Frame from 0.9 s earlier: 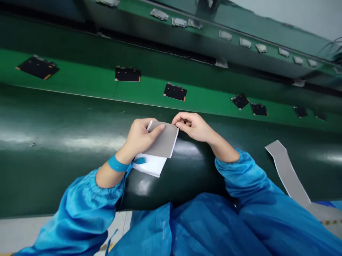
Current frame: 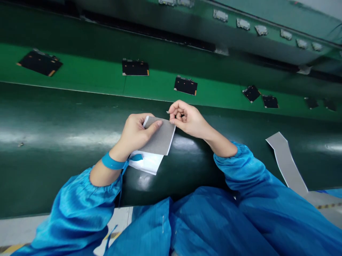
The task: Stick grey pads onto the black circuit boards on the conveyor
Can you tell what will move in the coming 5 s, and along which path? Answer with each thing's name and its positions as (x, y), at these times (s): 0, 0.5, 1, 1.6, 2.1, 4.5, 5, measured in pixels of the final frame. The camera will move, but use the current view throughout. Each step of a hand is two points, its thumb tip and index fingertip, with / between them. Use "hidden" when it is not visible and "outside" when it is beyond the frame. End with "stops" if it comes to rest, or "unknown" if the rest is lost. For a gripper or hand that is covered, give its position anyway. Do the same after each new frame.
grey pad sheet with white backing: (154, 144) (161, 155) (163, 169) (165, 170) (166, 170) (195, 131) (189, 127)
left hand: (163, 123)/(154, 131) (170, 132)/(164, 139) (179, 145)/(173, 144) stops
right hand: (170, 122)/(170, 115) (135, 90)/(140, 73) (54, 66)/(49, 56) (72, 69)/(64, 58) (83, 70)/(74, 60) (197, 116)/(199, 109) (192, 120)/(198, 106)

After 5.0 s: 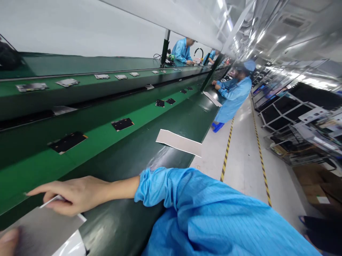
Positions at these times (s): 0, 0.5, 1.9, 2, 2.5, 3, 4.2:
grey pad sheet with white backing: (45, 233) (54, 240) (59, 248) (59, 246) (57, 246) (49, 255) (55, 249)
small grey pad: (26, 193) (35, 192) (48, 188) (50, 187) (50, 187) (48, 190) (50, 187)
right hand: (46, 220)/(37, 202) (50, 208)/(32, 196) (65, 206)/(51, 192) (65, 205)/(51, 191) (65, 203)/(53, 190) (64, 208)/(54, 192) (65, 211)/(58, 187)

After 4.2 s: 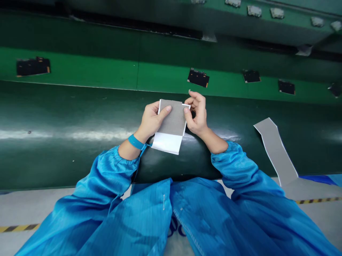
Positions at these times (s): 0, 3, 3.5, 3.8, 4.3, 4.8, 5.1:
grey pad sheet with white backing: (171, 126) hidden hidden hidden (161, 130) (154, 130) (154, 131)
small grey pad: (190, 90) (188, 81) (183, 91) (176, 98) (183, 102) (174, 89) hidden
right hand: (186, 112)/(189, 94) (175, 101)/(187, 80) (175, 104)/(185, 95) (174, 102)/(178, 100) (184, 105)/(184, 106) (174, 91)/(177, 94) (127, 77)/(131, 79)

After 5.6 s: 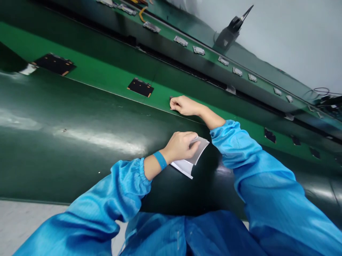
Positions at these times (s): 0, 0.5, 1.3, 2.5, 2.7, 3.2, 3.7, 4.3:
grey pad sheet with white backing: (190, 156) (190, 156) (183, 142) (185, 146) (187, 147) (186, 152) (185, 154) (187, 157)
small grey pad: hidden hidden hidden (199, 118) (196, 93) (176, 91) (183, 94) hidden
left hand: (197, 142)/(190, 146) (197, 142)/(190, 146) (190, 126)/(186, 130) (192, 130)/(188, 133) (193, 132)/(186, 137) (194, 137)/(184, 141) (194, 138)/(183, 140) (195, 141)/(187, 144)
right hand: (174, 108)/(174, 111) (180, 109)/(179, 113) (196, 120)/(198, 124) (200, 123)/(201, 119) (190, 106)/(194, 98) (177, 104)/(176, 94) (183, 106)/(181, 97) (182, 103)/(185, 90)

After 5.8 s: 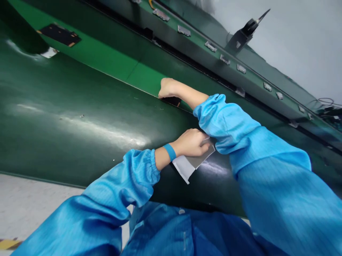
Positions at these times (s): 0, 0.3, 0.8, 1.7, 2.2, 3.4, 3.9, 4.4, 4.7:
grey pad sheet with white backing: (192, 159) (195, 149) (196, 145) (196, 146) (196, 146) (194, 167) (192, 169) (194, 169) (195, 170)
left hand: (207, 144)/(203, 147) (205, 132)/(200, 136) (208, 130)/(199, 133) (208, 132)/(198, 135) (208, 133)/(198, 136) (208, 151)/(203, 150) (209, 154)/(209, 149) (211, 153)/(206, 150) (209, 154)/(204, 151)

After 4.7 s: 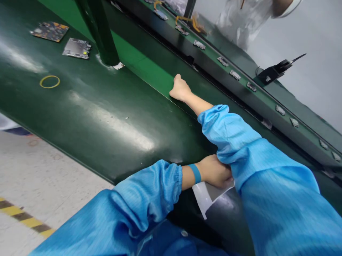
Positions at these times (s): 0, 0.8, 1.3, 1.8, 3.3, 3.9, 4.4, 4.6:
grey pad sheet with white backing: (211, 193) (211, 187) (216, 180) (216, 181) stops
left hand: (230, 181)/(224, 176) (226, 174)/(218, 172) (226, 164)/(217, 165) (226, 166)/(217, 166) stops
right hand: (173, 94)/(172, 81) (240, 144)/(242, 146) (240, 156)/(239, 159) stops

